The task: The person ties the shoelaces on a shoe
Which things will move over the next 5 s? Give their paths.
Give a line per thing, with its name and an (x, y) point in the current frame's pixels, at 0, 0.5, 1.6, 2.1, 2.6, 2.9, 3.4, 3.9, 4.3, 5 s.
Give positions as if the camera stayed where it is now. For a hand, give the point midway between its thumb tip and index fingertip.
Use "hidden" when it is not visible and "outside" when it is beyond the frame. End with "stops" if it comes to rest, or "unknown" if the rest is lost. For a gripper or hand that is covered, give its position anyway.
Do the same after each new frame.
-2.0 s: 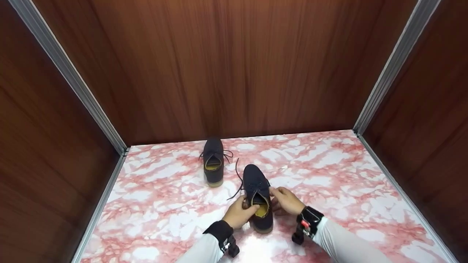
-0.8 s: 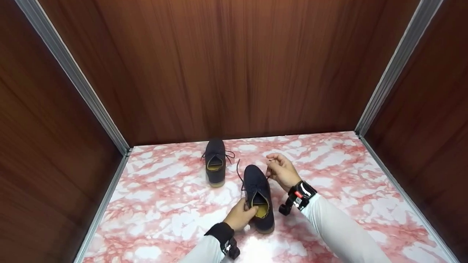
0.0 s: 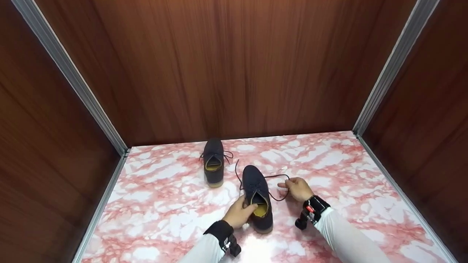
dark shoelace: (267, 180) (266, 179) (268, 179) (268, 179) (272, 183) (273, 185) (272, 180) (267, 181) (263, 175) (261, 172)
left hand: (260, 198) (250, 186) (246, 175) (254, 165) (266, 167) (261, 172) (260, 179) (271, 185) (271, 182) (265, 178)
right hand: (288, 180) (287, 188) (289, 184) (292, 172) (298, 162) (299, 163) (290, 153) (257, 157) (254, 154) (263, 145)

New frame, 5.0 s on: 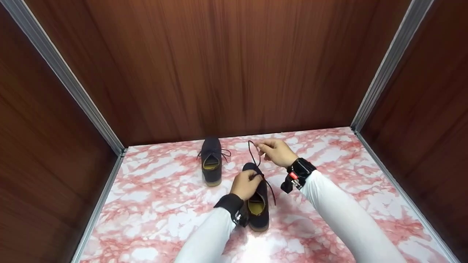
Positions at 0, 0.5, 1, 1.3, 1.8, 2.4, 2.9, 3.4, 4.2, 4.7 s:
dark shoelace: (260, 170) (267, 181) (269, 181) (264, 180) (262, 180) (266, 178) (266, 178) (266, 176) stops
left hand: (264, 176) (261, 175) (260, 175) (260, 174) (258, 173) (254, 170) stops
right hand: (261, 143) (277, 150) (278, 167) (269, 177) (268, 184) (275, 182) (279, 176) (281, 173) (281, 169) (275, 167)

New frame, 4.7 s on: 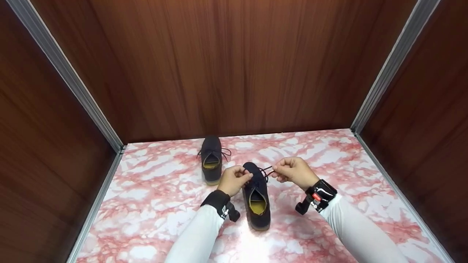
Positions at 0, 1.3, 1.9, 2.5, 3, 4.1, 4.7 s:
dark shoelace: (264, 175) (256, 185) (257, 184) stops
left hand: (254, 173) (249, 180) (249, 181) (249, 181) (249, 182) (248, 180) (245, 173)
right hand: (276, 167) (269, 193) (274, 182) (273, 172) (269, 170) (278, 153) (268, 158)

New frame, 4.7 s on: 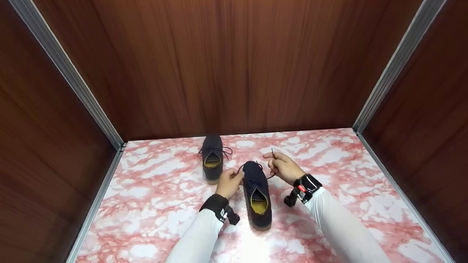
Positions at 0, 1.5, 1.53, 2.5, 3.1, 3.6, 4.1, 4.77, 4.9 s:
left hand: (246, 173) (239, 159) (239, 159) (234, 168) (233, 177) (236, 187) stops
right hand: (270, 157) (277, 152) (278, 152) (289, 154) (291, 158) (287, 159) (287, 162) (283, 164) (283, 164)

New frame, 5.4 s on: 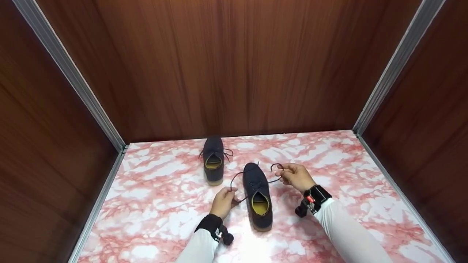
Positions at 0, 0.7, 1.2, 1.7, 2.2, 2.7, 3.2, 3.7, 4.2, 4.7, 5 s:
dark shoelace: (258, 186) (258, 187) (258, 186) (255, 184) (250, 185) (247, 189) (248, 189) (250, 185) stops
right hand: (283, 168) (281, 166) (280, 162) (259, 152) (255, 171) (253, 196) (256, 195) (260, 189) (255, 191) (260, 175) (262, 171)

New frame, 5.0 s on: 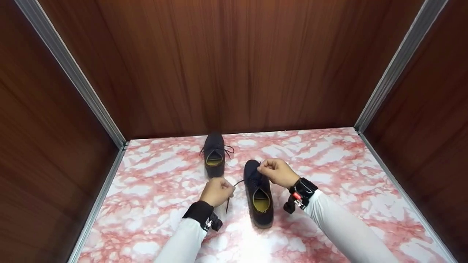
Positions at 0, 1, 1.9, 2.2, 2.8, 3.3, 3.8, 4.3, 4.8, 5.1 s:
dark shoelace: (248, 180) (258, 185) (258, 182) (258, 181) (258, 180) (258, 179) (256, 181) stops
left hand: (237, 186) (259, 183) (255, 183) (253, 172) (256, 169) (253, 168) (250, 170) (247, 175) (248, 176) (249, 178)
right hand: (263, 169) (266, 164) (265, 164) (265, 164) (263, 165) (264, 164) (263, 188) (261, 191) (266, 187) (267, 184)

